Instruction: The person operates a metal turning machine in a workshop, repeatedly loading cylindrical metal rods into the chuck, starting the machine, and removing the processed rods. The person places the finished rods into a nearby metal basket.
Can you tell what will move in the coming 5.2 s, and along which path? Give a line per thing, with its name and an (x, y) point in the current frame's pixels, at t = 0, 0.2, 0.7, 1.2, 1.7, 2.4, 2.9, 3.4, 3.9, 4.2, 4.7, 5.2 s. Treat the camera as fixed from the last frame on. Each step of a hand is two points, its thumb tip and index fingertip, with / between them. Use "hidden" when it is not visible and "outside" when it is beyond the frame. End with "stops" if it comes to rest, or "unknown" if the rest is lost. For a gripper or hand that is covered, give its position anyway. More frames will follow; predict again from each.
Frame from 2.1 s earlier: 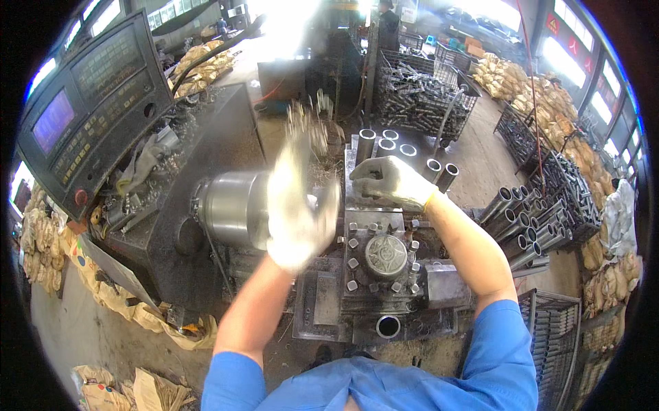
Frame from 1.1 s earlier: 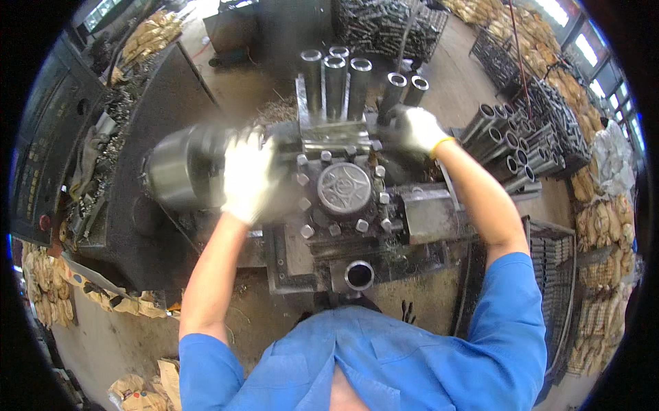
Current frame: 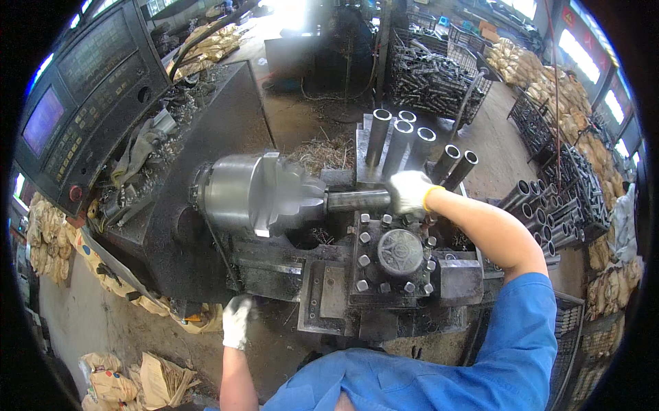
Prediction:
steel tube: (388, 205) (388, 205) (388, 205) (386, 191) (521, 275) (353, 373) outside hidden hidden hidden hidden hidden
steel tube: (360, 200) (364, 206) (323, 190) (334, 204) (334, 204) (334, 204) hidden hidden hidden hidden hidden hidden
left hand: (248, 301)/(248, 298) (200, 319)/(209, 319) (177, 324)/(186, 330) (153, 315)/(140, 311) (111, 169)/(92, 152) (347, 382)/(332, 369) outside outside outside outside outside outside
right hand: (396, 208)/(401, 198) (394, 222)/(393, 209) (338, 210)/(325, 178) (422, 195)/(426, 175) (527, 272)/(524, 246) (352, 393)/(337, 382) outside outside unknown

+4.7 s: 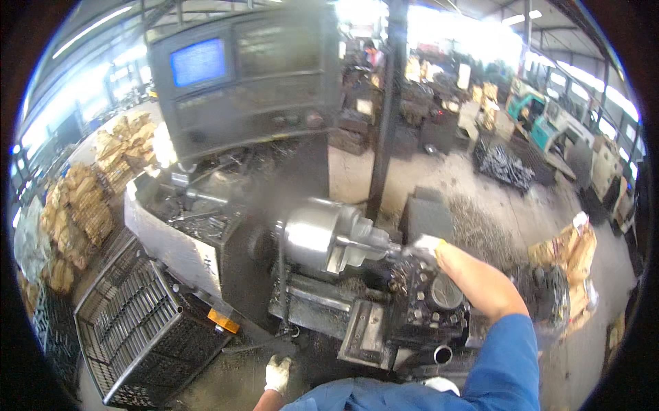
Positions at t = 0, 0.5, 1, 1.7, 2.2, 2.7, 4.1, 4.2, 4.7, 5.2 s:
steel tube: (430, 357) (430, 357) (430, 357) (430, 357) (430, 357) (430, 357) (418, 239) (414, 252) (399, 256) (390, 250)
steel tube: (393, 251) (393, 251) (393, 251) (393, 251) (400, 256) (465, 228) hidden hidden hidden hidden
tangle of metal shavings: (398, 275) (400, 271) (383, 262) hidden hidden hidden hidden hidden hidden hidden
left hand: (288, 358)/(284, 356) (299, 360)/(298, 358) (298, 360)/(297, 358) (326, 336)/(325, 320) (381, 273)/(388, 246) (379, 265)/(385, 245) (279, 337)/(275, 331) (246, 338)/(243, 336) (200, 332)/(212, 334) (211, 334)/(207, 333)
right hand: (401, 256)/(400, 253) (393, 254)/(395, 257) (383, 247)/(379, 238) (437, 215)/(439, 211) (408, 270)/(406, 269) (464, 257)/(470, 235) (449, 251)/(449, 245) (440, 262)/(441, 257) (412, 269)/(405, 251) (467, 250)/(478, 228)

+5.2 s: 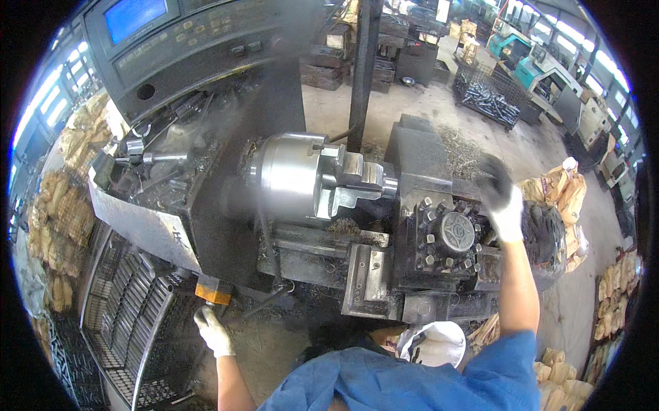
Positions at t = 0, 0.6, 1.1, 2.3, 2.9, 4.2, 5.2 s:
steel tube: hidden hidden hidden hidden hidden (149, 330) outside
steel tube: hidden hidden hidden hidden hidden (160, 321) outside
left hand: (204, 309)/(201, 308) (261, 142)/(250, 120) (237, 92)/(224, 53) outside outside outside outside
right hand: (472, 185)/(483, 161) (424, 319)/(427, 312) (412, 307)/(410, 295) (260, 329)/(258, 327) (250, 395)/(249, 388) (166, 326)/(168, 333) outside

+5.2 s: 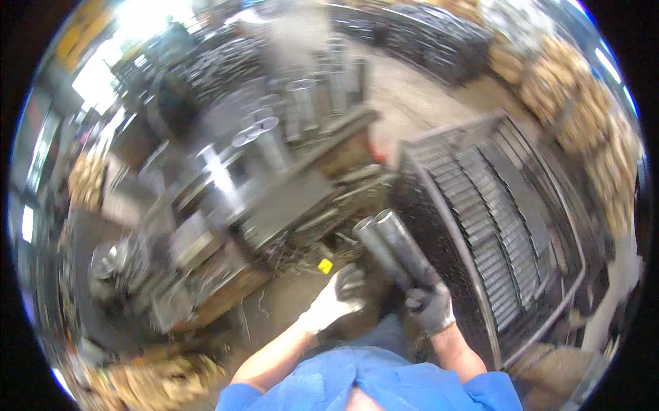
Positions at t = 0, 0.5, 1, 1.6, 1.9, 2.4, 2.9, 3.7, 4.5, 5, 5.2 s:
steel tube: hidden (123, 246) (123, 246) (123, 246) (123, 246) (123, 246) (123, 246) (168, 212) (134, 231) stops
steel tube: (381, 253) (183, 338) (131, 303) (126, 297) (126, 297) (126, 297) (126, 297) (126, 297) (125, 224) (143, 234) (126, 242)
steel tube: (406, 250) (207, 316) (184, 295) (150, 297) stops
left hand: (360, 302)/(351, 269) (218, 335)/(210, 321) (161, 299)/(155, 294) (132, 291)/(109, 276) (115, 268)/(99, 254) (112, 262)/(106, 243) (122, 270)/(109, 254) (135, 280)/(117, 265) (138, 299)/(137, 295) (153, 377)/(158, 374) (155, 376)/(159, 376)
right hand: (427, 276)/(413, 272) (226, 343)/(218, 320) (188, 311)/(181, 290) (122, 242)/(125, 229) (151, 238)/(149, 240) (126, 216)/(128, 212) (114, 206)/(116, 203) (188, 201)/(187, 189) (144, 214)/(145, 204) (162, 228)/(161, 221) (141, 245)/(135, 234)

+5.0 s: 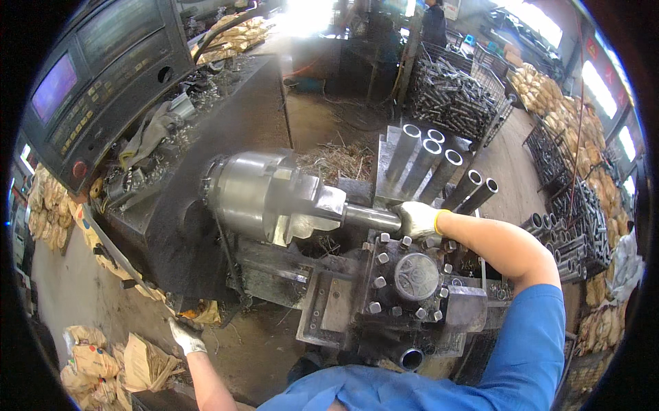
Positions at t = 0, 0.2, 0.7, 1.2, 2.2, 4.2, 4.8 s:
steel tube: (405, 232) (405, 232) (403, 206) (546, 283) outside hidden hidden
steel tube: (372, 218) (349, 208) (350, 215) (350, 215) hidden hidden hidden
left hand: (167, 316)/(179, 321) (170, 316)/(177, 323) (145, 313)/(133, 307) (122, 150)/(103, 128) outside unknown
right hand: (395, 235)/(390, 219) (355, 225)/(344, 194) (447, 220)/(451, 204) (540, 299)/(548, 269) outside unknown

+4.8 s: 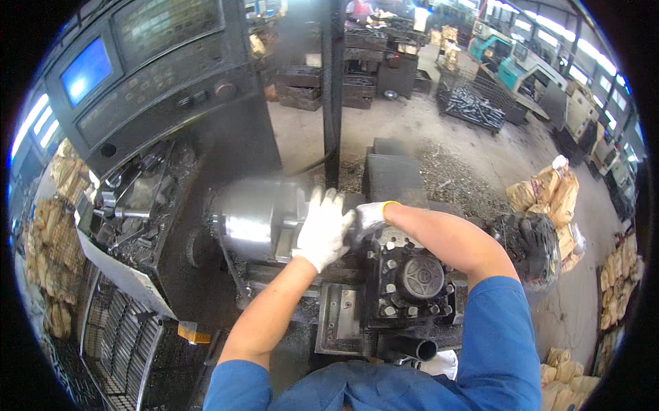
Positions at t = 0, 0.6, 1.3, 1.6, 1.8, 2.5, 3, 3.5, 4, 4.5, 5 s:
steel tube: (361, 228) (366, 229) (460, 365) hidden hidden hidden hidden hidden hidden hidden hidden
steel tube: (414, 347) (414, 347) (414, 347) (414, 347) (411, 342) (372, 225) (339, 210) (339, 236) (339, 236) (339, 236) hidden
left hand: (349, 239)/(353, 214) (345, 244)/(349, 217) (336, 234)/(340, 206) (338, 232)/(339, 205) (340, 235)/(342, 204) (231, 342)/(227, 337) (185, 343)/(194, 344) (185, 344)/(170, 339) (203, 154)/(182, 115) (262, 286)/(251, 275) outside
right hand: (355, 246)/(355, 236) (388, 245)/(387, 238) (447, 368)/(445, 369) (466, 351)/(471, 345) (402, 350)/(411, 325) (402, 233)/(403, 225) (343, 223)/(334, 205) (486, 229)/(493, 213) (453, 343)/(450, 342) (428, 361)/(423, 366) (377, 332)/(378, 329)

